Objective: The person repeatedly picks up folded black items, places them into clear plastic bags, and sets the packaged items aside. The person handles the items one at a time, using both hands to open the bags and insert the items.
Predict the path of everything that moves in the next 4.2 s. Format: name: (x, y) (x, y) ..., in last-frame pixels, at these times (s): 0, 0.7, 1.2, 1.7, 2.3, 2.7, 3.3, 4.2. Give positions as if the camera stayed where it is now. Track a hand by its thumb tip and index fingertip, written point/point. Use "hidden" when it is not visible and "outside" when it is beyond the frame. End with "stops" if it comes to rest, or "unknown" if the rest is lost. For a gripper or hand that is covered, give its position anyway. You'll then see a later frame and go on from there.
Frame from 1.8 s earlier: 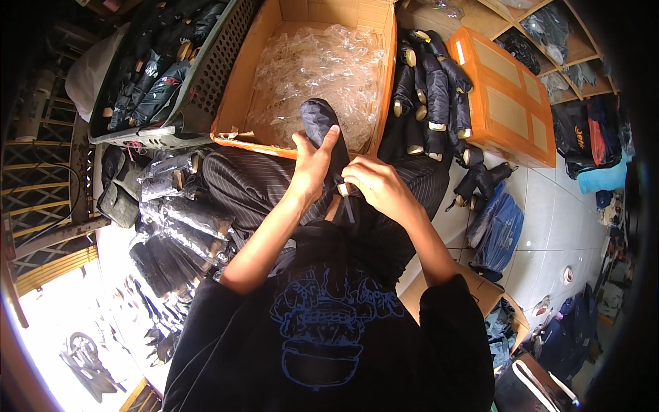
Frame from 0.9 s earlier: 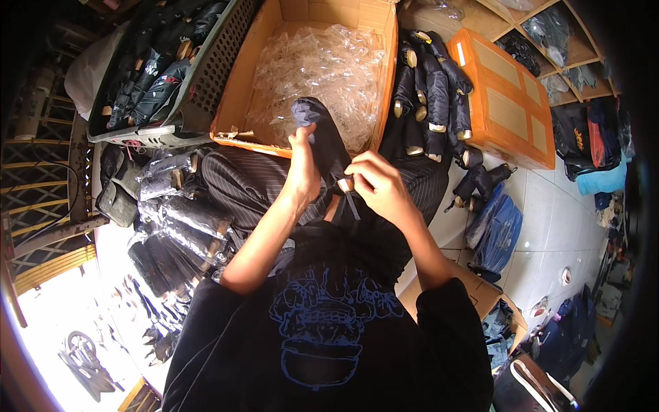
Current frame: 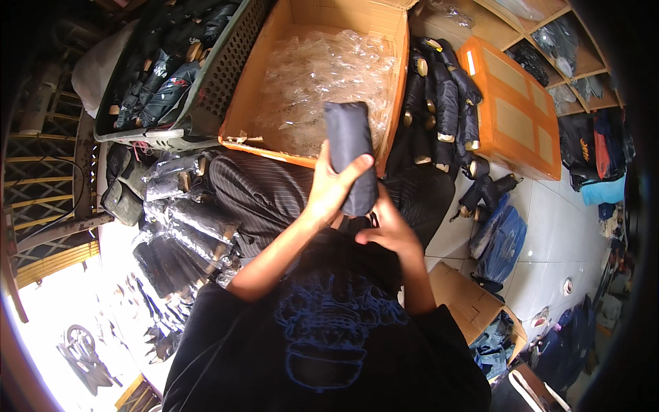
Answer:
folded black umbrella in sleeve: (351, 157) (409, 193) (401, 192) (396, 181) (374, 162) (374, 166) (400, 165) (398, 190)
clear printed plastic bag: hidden hidden (310, 110) (296, 116) (324, 161) (327, 184) (330, 193) (311, 187)
left hand: (371, 157)/(351, 140) (308, 139)/(312, 106) (300, 106)/(302, 92) (300, 88)/(303, 74) (334, 175)/(328, 169) (331, 183)/(326, 173) (325, 194)/(325, 180) (321, 154)/(324, 149)
right hand: (362, 229)/(364, 177) (407, 202)/(399, 195) (399, 205)/(391, 188) (404, 199)/(379, 166) (375, 184)/(367, 169) (375, 187)/(373, 161) (404, 182)/(387, 166) (406, 211)/(387, 192)

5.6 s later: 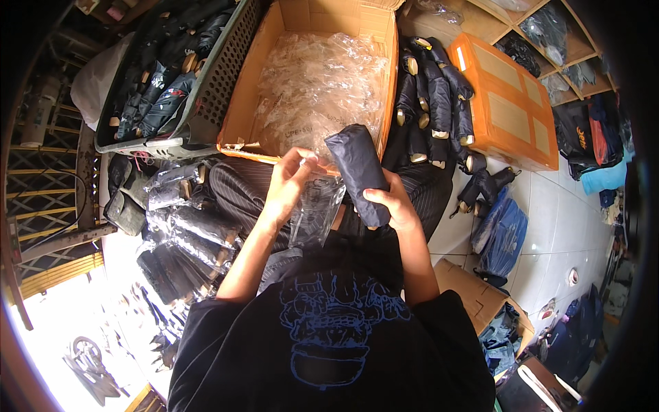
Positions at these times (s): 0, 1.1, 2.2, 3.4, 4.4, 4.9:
folded black umbrella in sleeve: (360, 175) (369, 182) (375, 233) (369, 227) (361, 220) (357, 217)
clear printed plastic bag: (316, 209) (326, 171) (355, 188) (320, 148) (308, 140) (336, 143)
left hand: (317, 157)/(315, 158) (309, 163)/(324, 165) (343, 189)/(342, 181) (343, 209)/(350, 201) (337, 191)/(349, 177) (347, 193)/(355, 185)
right hand: (365, 193)/(357, 175) (377, 198)/(362, 187) (390, 246)/(368, 211) (363, 224)/(367, 179) (353, 226)/(371, 182) (351, 215)/(369, 175)

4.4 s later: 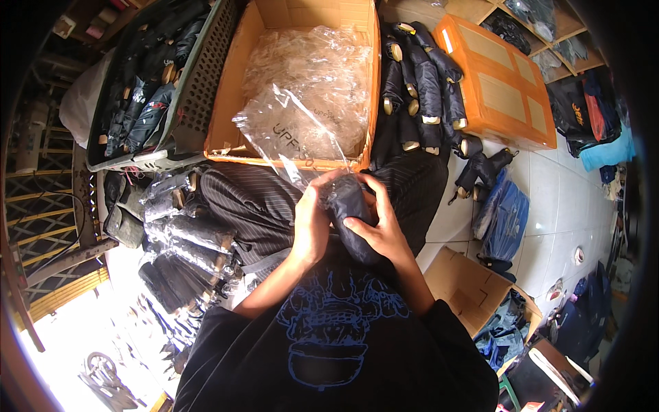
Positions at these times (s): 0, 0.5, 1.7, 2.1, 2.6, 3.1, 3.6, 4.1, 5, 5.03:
folded black umbrella in sleeve: (352, 216) (348, 213) (301, 167) (269, 179) (169, 251) (173, 262) (177, 267) stops
clear printed plastic bag: (290, 139) (319, 140) (296, 163) (269, 179) (169, 251) (173, 262) (177, 267) stops
plastic-wrapped black umbrella: hidden hidden hidden hidden (253, 296) (253, 296) (259, 293) (264, 291) (245, 211) (246, 208)
left hand: (324, 188)/(336, 172) (336, 189)/(344, 181) (325, 190)/(310, 170) (295, 191)/(284, 180) (178, 251)/(175, 254) (193, 267)/(166, 259) (239, 279)/(232, 277) (277, 290)/(261, 295) (238, 200)/(243, 194) (245, 201)/(249, 195)
right hand: (345, 222)/(361, 176) (341, 212)/(358, 168) (325, 222)/(331, 194) (306, 223)/(321, 203) (306, 217)/(304, 206) (342, 178)/(340, 173) (409, 142)/(412, 135) (424, 135)/(423, 128) (286, 258)/(279, 207) (284, 257)/(280, 203)

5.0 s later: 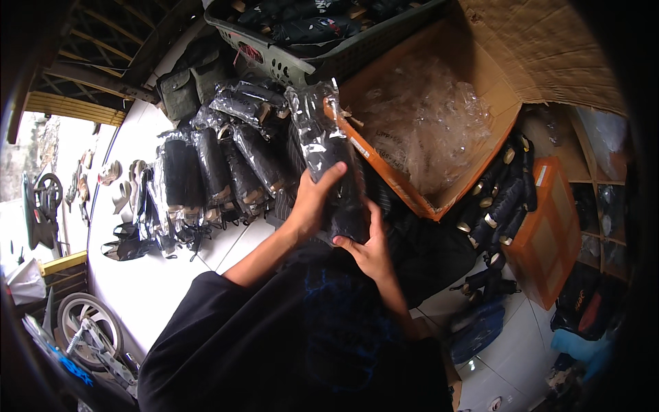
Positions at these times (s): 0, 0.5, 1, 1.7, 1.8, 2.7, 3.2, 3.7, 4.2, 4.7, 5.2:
plastic-wrapped black umbrella: (334, 175) (341, 171) (275, 213) (231, 230) (219, 241) hidden hidden hidden hidden hidden hidden
folded black umbrella in sleeve: hidden hidden hidden hidden hidden (506, 197) (477, 183) (467, 172) (454, 169) (461, 171) (452, 169)
left hand: (345, 171)/(342, 166) (353, 197)/(360, 196) (262, 245)/(270, 217) (210, 246)/(202, 238) (206, 248)/(196, 238) (335, 201)/(338, 194) (449, 165)/(447, 171) (433, 199)/(426, 170) (401, 208)/(399, 182) (396, 202)/(400, 194) (389, 214)/(395, 210)
right hand: (333, 240)/(361, 194) (343, 229)/(366, 205) (312, 252)/(310, 224) (427, 217)/(427, 208) (440, 213)/(439, 206) (470, 202)/(480, 200) (414, 221)/(418, 198) (413, 212)/(425, 196) (407, 209)/(417, 197) (409, 209)/(422, 199) (405, 207)/(414, 202)

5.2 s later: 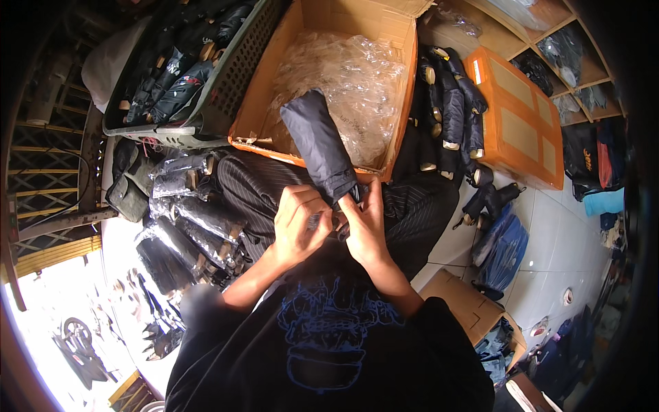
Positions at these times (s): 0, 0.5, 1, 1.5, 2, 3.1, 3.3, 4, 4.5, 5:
folded black umbrella in sleeve: (321, 146) (325, 145) (330, 170) (331, 173) (333, 167) (336, 164) (332, 163) (334, 163) (329, 162) (327, 163)
left hand: (325, 208)/(324, 203) (328, 199)/(320, 185) (329, 212)/(329, 200) (325, 213)/(324, 203) (323, 202)/(326, 194) (326, 186)/(328, 179) (329, 187)/(328, 180) (329, 187)/(329, 173) (319, 190)/(322, 174) (318, 199)/(320, 188)
right hand: (338, 192)/(348, 181) (336, 193)/(354, 173) (341, 201)/(358, 189) (338, 202)/(355, 190) (334, 199)/(355, 188) (336, 191)/(356, 186) (335, 191)/(356, 186) (330, 193)/(353, 179) stops

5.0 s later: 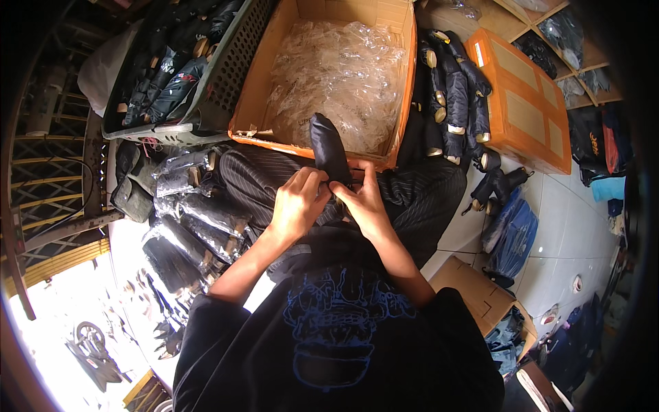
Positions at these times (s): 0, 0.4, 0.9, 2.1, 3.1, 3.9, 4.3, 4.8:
folded black umbrella in sleeve: (329, 152) (328, 151) (330, 148) (323, 149) (319, 150) (317, 158) (315, 154) (318, 149)
left hand: (322, 189)/(323, 178) (318, 186)/(320, 177) (319, 183)/(322, 172) (318, 185)/(320, 175) (316, 183)/(314, 175) (304, 184)/(300, 179) (313, 191)/(307, 176) (316, 194)/(325, 180)
right hand: (329, 185)/(348, 164) (332, 185)/(344, 167) (328, 180)/(346, 163) (327, 182)/(340, 163) (324, 181)/(334, 160) stops

